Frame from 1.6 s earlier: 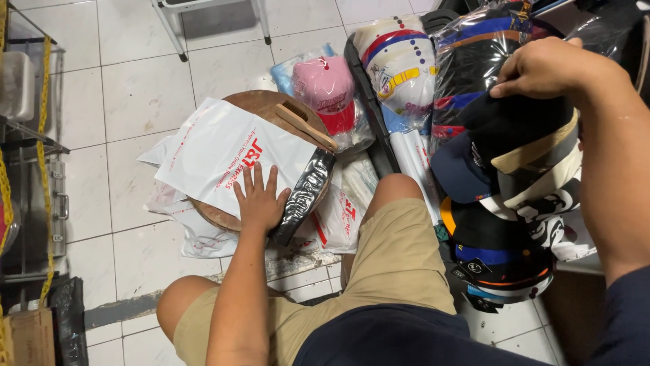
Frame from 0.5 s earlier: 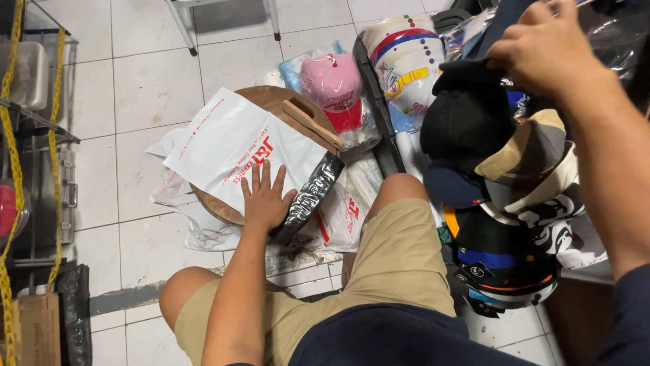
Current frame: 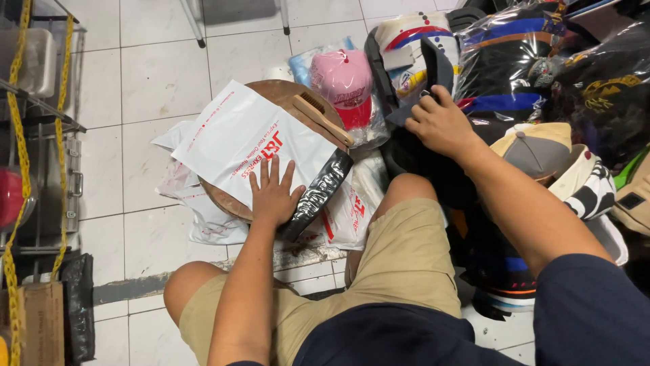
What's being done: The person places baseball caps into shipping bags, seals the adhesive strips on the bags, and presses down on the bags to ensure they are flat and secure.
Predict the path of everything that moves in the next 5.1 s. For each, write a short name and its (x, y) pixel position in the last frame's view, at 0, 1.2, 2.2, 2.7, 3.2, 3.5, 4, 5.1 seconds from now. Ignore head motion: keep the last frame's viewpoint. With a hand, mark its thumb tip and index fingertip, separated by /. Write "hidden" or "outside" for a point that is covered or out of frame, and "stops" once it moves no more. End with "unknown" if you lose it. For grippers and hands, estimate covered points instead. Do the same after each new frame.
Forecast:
dark grey MASTERPIECE cap: (427, 81) (470, 107) (298, 148) (286, 154) (277, 157) (277, 154) (281, 152) (278, 149)
plain black cap: (418, 158) (418, 158) (422, 148) (428, 124) (437, 32) (421, 46) (356, 71) (354, 87)
left hand: (304, 186)/(290, 164) (330, 186)/(320, 171) (286, 173)/(273, 160) (275, 184)/(259, 168) (266, 188)/(251, 171) (267, 186)/(251, 170) (271, 183)/(256, 168) (254, 178)/(243, 167)
right hand: (409, 119)/(416, 120) (451, 142)/(451, 142) (430, 159)/(461, 129) (457, 118)/(470, 102) (465, 52)/(470, 46) (433, 64)/(451, 53) (363, 93)/(383, 87) (315, 170)/(331, 179)

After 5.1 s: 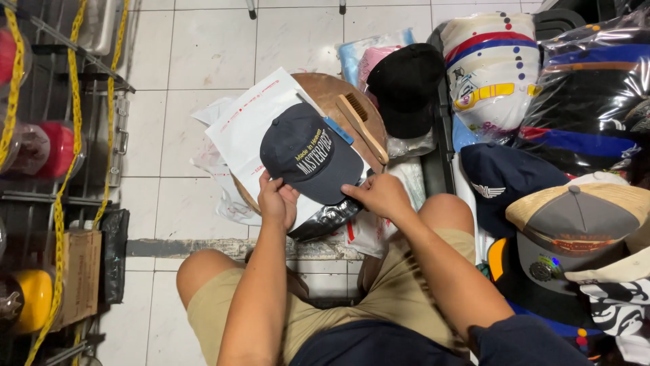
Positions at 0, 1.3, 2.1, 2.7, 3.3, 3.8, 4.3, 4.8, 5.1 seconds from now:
dark grey MASTERPIECE cap: (310, 154) (383, 210) (379, 263) (318, 237) (333, 209) (323, 217) (320, 182) (314, 195) (321, 192)
white J&T Express shipping bag: (259, 142) (283, 185) (281, 188) (271, 213) (259, 211) (265, 172) (239, 198) (233, 194) (249, 180)
left hand: (281, 179)/(272, 165) (304, 222)/(302, 220) (287, 210)/(285, 203) (284, 218)/(284, 210) (286, 228)/(291, 213) (271, 216)/(258, 211) (278, 222)/(262, 212) (291, 218)/(274, 211) (291, 217)/(284, 214)
right hand: (345, 183)/(359, 195) (405, 185)/(398, 182) (375, 213)/(363, 204) (363, 211)/(362, 204) (374, 195)/(373, 193) (350, 215)/(358, 201) (356, 181)/(359, 175) (340, 201)/(349, 190) (339, 202)/(340, 192)

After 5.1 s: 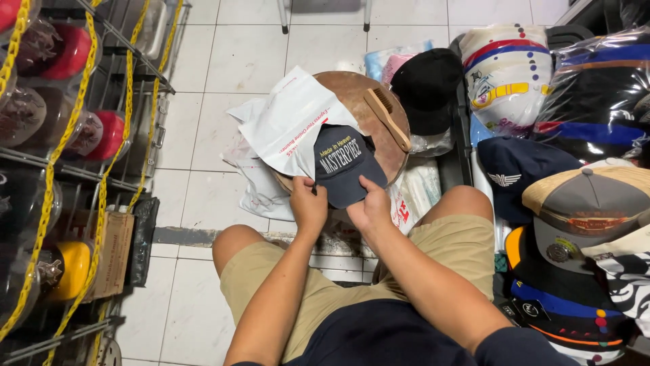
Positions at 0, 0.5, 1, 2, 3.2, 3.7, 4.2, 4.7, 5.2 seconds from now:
dark grey MASTERPIECE cap: (345, 165) (354, 162) (327, 172) hidden hidden hidden hidden hidden hidden
white J&T Express shipping bag: (289, 124) (287, 137) (263, 134) (311, 126) (313, 116) (336, 149) (326, 145) (324, 156) (325, 149)
left hand: (318, 187)/(311, 184) (337, 185)/(325, 187) (323, 126)/(322, 124) (308, 175)/(296, 160) (403, 144)/(403, 148) (323, 178)/(300, 173) (294, 193)/(284, 186) (295, 176)/(279, 172) (281, 177)/(278, 167)
right hand: (362, 172)/(363, 167) (359, 178)/(370, 159) (333, 194)/(337, 174) (347, 161)/(357, 144) (360, 225)/(358, 224) (325, 196)/(326, 202) (332, 216)/(338, 227) (364, 168)/(373, 171) (374, 163)/(378, 156)

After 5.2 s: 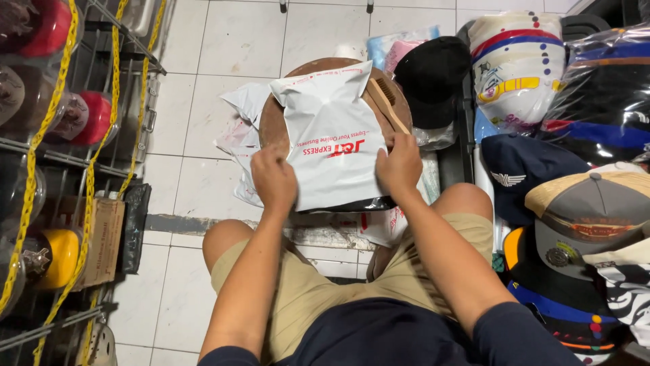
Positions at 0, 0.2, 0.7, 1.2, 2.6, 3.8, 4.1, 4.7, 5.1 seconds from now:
white J&T Express shipping bag: (331, 137) (330, 131) (324, 134) (323, 137) (327, 128) (320, 139) stops
left hand: (284, 165)/(282, 155) (329, 188)/(329, 160) (330, 192)/(318, 159) (286, 179)/(266, 165) (295, 205)/(298, 202) (271, 187)/(281, 179) (285, 199)/(283, 200) (271, 205)/(281, 199) (275, 218)/(281, 195)
right hand: (382, 154)/(386, 147) (346, 176)/(347, 148) (346, 180)/(355, 145) (363, 184)/(372, 161) (303, 224)/(300, 211) (398, 169)/(385, 160) (383, 172)/(374, 170) (379, 182)/(374, 177) (376, 187)/(373, 184)

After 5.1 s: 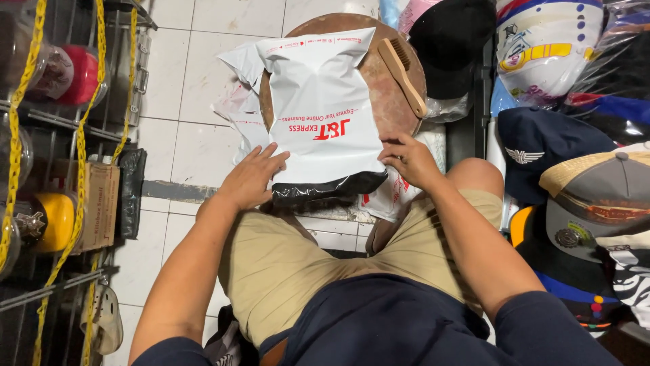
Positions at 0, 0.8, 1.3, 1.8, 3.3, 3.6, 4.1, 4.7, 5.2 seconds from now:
white J&T Express shipping bag: (322, 114) (322, 103) (321, 102) (320, 101) (326, 102) (328, 105) (327, 120) (202, 105) (238, 112)
left hand: (276, 190)/(282, 167) (277, 177)/(277, 168) (280, 149)/(277, 148) (302, 149)/(274, 140) (333, 173)/(338, 144) (338, 154)/(339, 148) (326, 174)/(314, 159) (211, 145)/(198, 139) (238, 140)/(220, 139)
right hand: (381, 162)/(378, 159) (386, 156)/(385, 154) (381, 143)/(385, 148) (376, 147)/(383, 149) (432, 147)/(437, 139) (390, 156)/(400, 147) (365, 152)/(361, 152) (344, 174)/(342, 168) (384, 202)/(382, 198)

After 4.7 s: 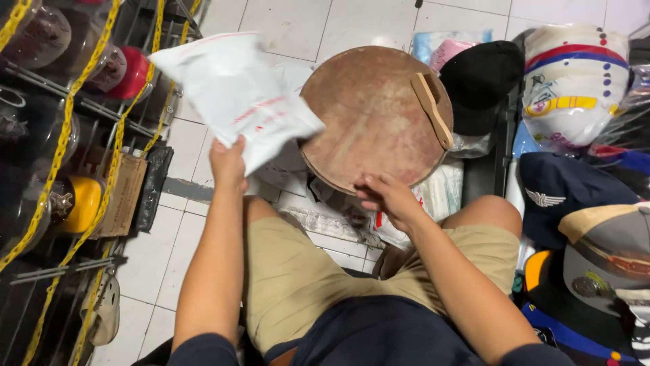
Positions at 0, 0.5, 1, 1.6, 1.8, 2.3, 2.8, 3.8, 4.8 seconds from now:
white J&T Express shipping bag: (239, 97) (266, 109) (297, 66) stops
navy cap with white wing logo: (561, 190) (561, 190) (561, 190) (561, 190) (561, 190) (532, 190) (567, 162) (428, 104) (367, 113)
left hand: (241, 136)/(228, 129) (262, 136)/(245, 133) (325, 125)/(303, 94) (368, 150)/(347, 117) (367, 150)/(347, 117) (368, 152)/(347, 119) (361, 150)/(345, 119) (341, 141)/(331, 117) (358, 143)/(331, 115)
right hand: (366, 179)/(364, 173) (400, 212)/(398, 208) (390, 210)/(391, 202) (401, 225)/(402, 214) (417, 220)/(417, 210) (503, 218)/(506, 223) (520, 188)/(539, 184) (425, 116)/(442, 97) (520, 165)/(521, 164)

